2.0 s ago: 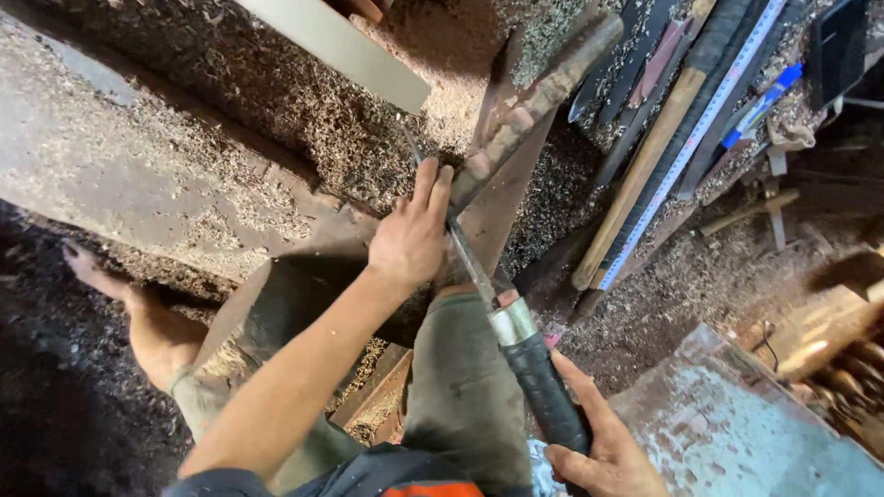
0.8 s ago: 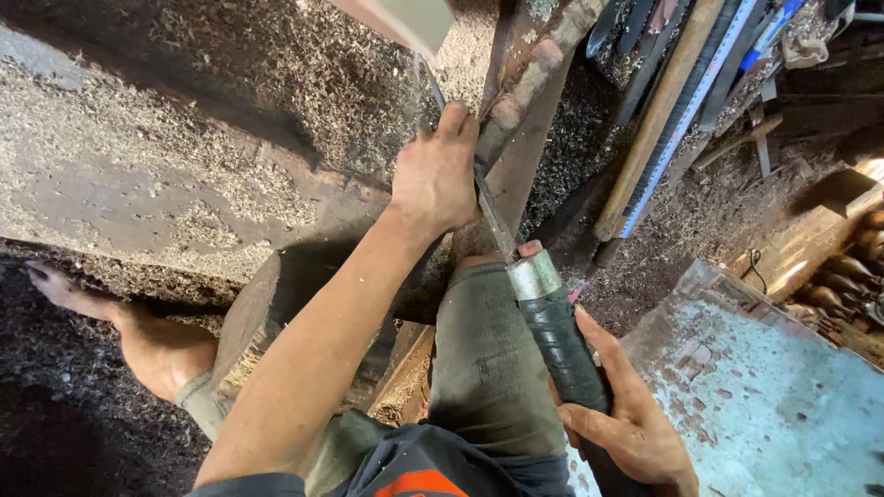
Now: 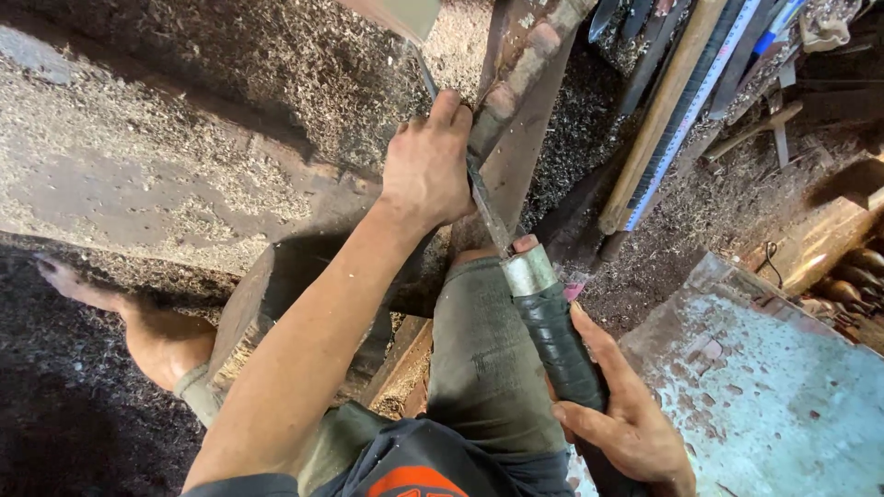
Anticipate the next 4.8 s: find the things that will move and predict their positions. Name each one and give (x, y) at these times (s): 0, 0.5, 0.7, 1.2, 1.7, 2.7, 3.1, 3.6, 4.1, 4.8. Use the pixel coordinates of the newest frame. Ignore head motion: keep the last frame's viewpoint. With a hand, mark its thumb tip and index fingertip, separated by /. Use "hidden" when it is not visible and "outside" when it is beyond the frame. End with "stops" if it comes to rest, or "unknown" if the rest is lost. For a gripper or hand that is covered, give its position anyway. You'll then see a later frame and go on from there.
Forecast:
long turning chisel with black-wrapped handle: (528, 272) (535, 273) (541, 272) (543, 274) (543, 274) (552, 267) (554, 263) stops
left hand: (448, 184)/(453, 127) (437, 178)/(448, 132) (446, 172)/(451, 129) (453, 173)/(453, 131) (456, 177)/(457, 130) (461, 170)/(462, 125) stops
right hand: (556, 417)/(572, 318) (563, 416)/(575, 322) (569, 415)/(580, 321) (572, 412)/(582, 319) (577, 412)/(585, 322) (585, 402)/(591, 312) (590, 395)/(592, 308) (595, 395)/(594, 310) (598, 389)/(593, 304) (592, 383)/(589, 298)

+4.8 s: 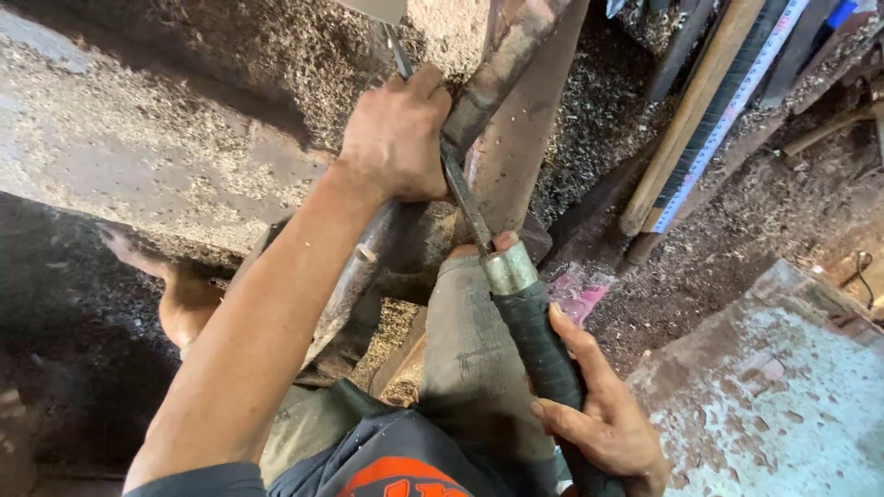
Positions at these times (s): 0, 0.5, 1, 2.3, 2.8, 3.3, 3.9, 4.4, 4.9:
long turning chisel with black-wrapped handle: (510, 269) (509, 267) (509, 261) (498, 258) (508, 253) (508, 250) (515, 249) (521, 246) (535, 238)
left hand: (416, 164)/(426, 115) (412, 160)/(424, 115) (414, 161)/(423, 117) (404, 161)/(420, 116) (414, 158)/(425, 116) (413, 158)/(424, 118) (423, 158)/(430, 117) (429, 158)/(435, 117) (440, 153)/(442, 112)
right hand: (536, 409)/(552, 316) (540, 408)/(554, 315) (539, 398)/(554, 306) (519, 405)/(546, 308) (533, 398)/(553, 301) (539, 390)/(554, 295) (547, 386)/(559, 293) (554, 380)/(565, 287) (573, 364)/(579, 274)

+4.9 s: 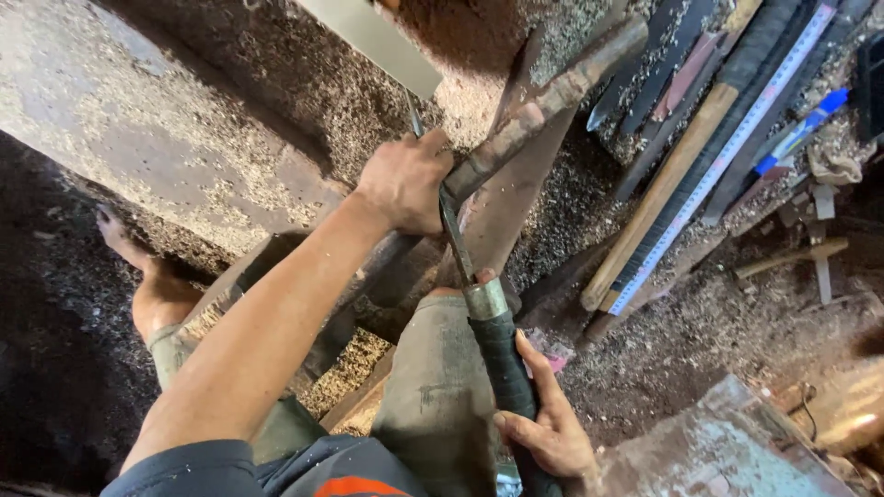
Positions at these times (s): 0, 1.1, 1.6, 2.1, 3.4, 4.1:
long turning chisel with black-wrapped handle: (485, 300) (593, 353) (632, 327) (642, 323) (366, 444) (355, 334)
long wooden tool-rest bar with holes: (398, 242) (398, 242) (398, 242) (418, 231) (274, 171) (236, 180)
left hand: (420, 211)/(431, 179) (410, 159)/(372, 114) (482, 148)/(412, 91) (380, 314)/(355, 248) (173, 203)/(205, 151) (316, 195)/(399, 202)
right hand: (497, 420)/(519, 341) (610, 481)/(625, 389) (654, 437)/(664, 358) (663, 442)/(683, 353) outside/(369, 484) (311, 459)/(363, 374)

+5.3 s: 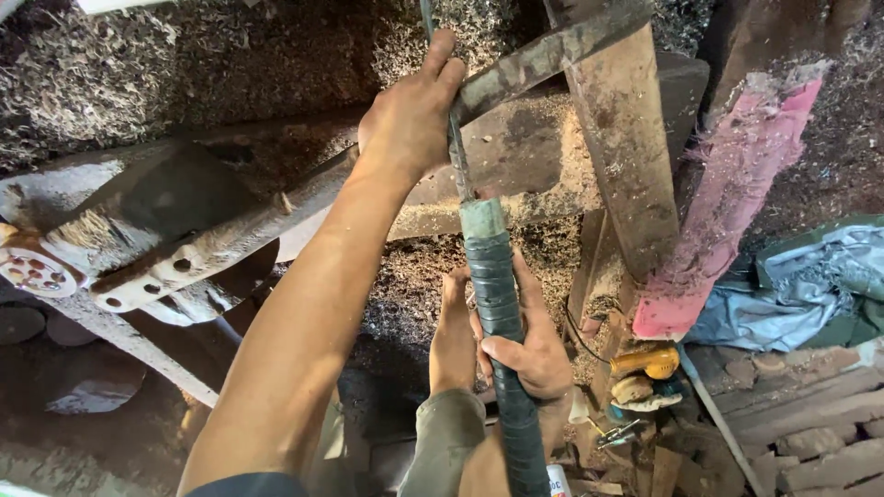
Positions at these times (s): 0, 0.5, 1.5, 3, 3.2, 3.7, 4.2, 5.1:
long turning chisel with black-wrapped handle: (482, 221) (488, 215) (477, 209) (479, 206) (481, 204) (485, 207) (476, 204) (467, 206)
left hand: (433, 128)/(463, 69) (434, 137)/(459, 68) (424, 128)/(449, 61) (429, 123)/(449, 60) (425, 132)/(449, 62) (429, 129)/(450, 68) (424, 121)/(444, 57) (419, 101)/(447, 51)
right hand: (490, 344)/(515, 253) (503, 336)/(523, 244) (488, 329)/(512, 238) (494, 329)/(514, 238) (499, 325)/(519, 235) (502, 325)/(522, 236) (485, 326)/(510, 233) (478, 334)/(502, 245)

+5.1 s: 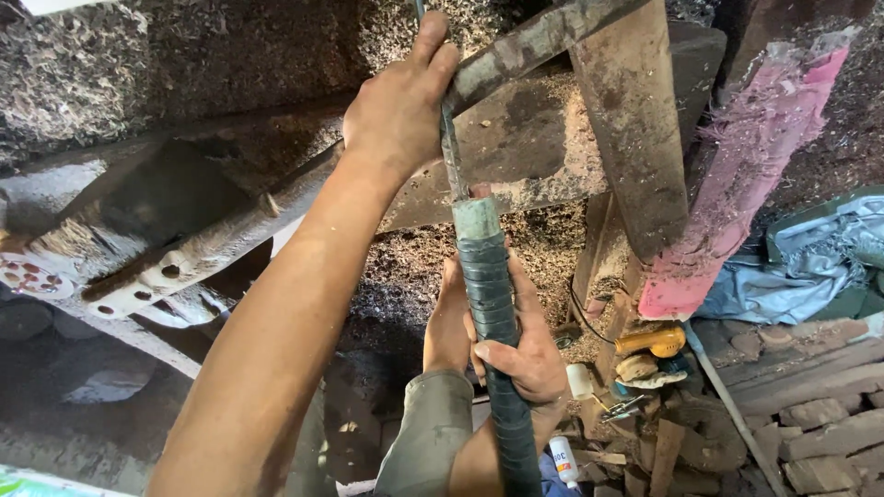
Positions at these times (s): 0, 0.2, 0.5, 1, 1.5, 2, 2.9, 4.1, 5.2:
long turning chisel with black-wrapped handle: (475, 218) (477, 218) (482, 216) (486, 217) (489, 223) (456, 220) (469, 212) (494, 204) (459, 201)
left hand: (425, 103)/(456, 49) (426, 104)/(453, 51) (434, 122)/(453, 55) (430, 129)/(451, 54) (395, 121)/(437, 40) (388, 130)/(423, 57) (399, 123)/(424, 51) (415, 129)/(433, 50) (392, 99)/(425, 35)
right hand: (483, 353)/(511, 258) (486, 352)/(515, 253) (494, 349)/(518, 252) (502, 346)/(528, 249) (506, 359)/(534, 254) (458, 360)/(496, 258) (482, 348)/(512, 251) (521, 336)/(538, 237) (471, 343)/(501, 245)

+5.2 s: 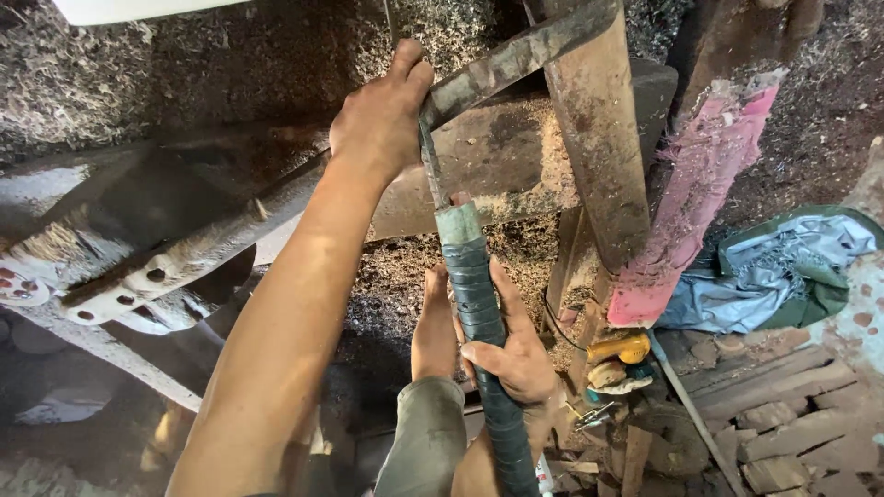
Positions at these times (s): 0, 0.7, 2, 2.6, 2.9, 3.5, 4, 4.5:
long turning chisel with black-wrapped handle: (457, 224) (465, 225) (483, 221) (479, 223) (468, 223) (448, 221) (443, 220) (456, 222)
left hand: (396, 132)/(426, 78) (399, 143)/(425, 77) (406, 159)/(421, 87) (407, 160)/(419, 85) (399, 154)/(416, 80) (386, 140)/(408, 79) (379, 138)/(409, 73) (390, 138)/(410, 74)
right hand: (471, 353)/(495, 263) (486, 355)/(505, 266) (518, 340)/(525, 253) (513, 345)/(522, 257) (494, 346)/(508, 260) (464, 350)/(485, 263) (455, 347)/(477, 262) (478, 349)/(495, 262)

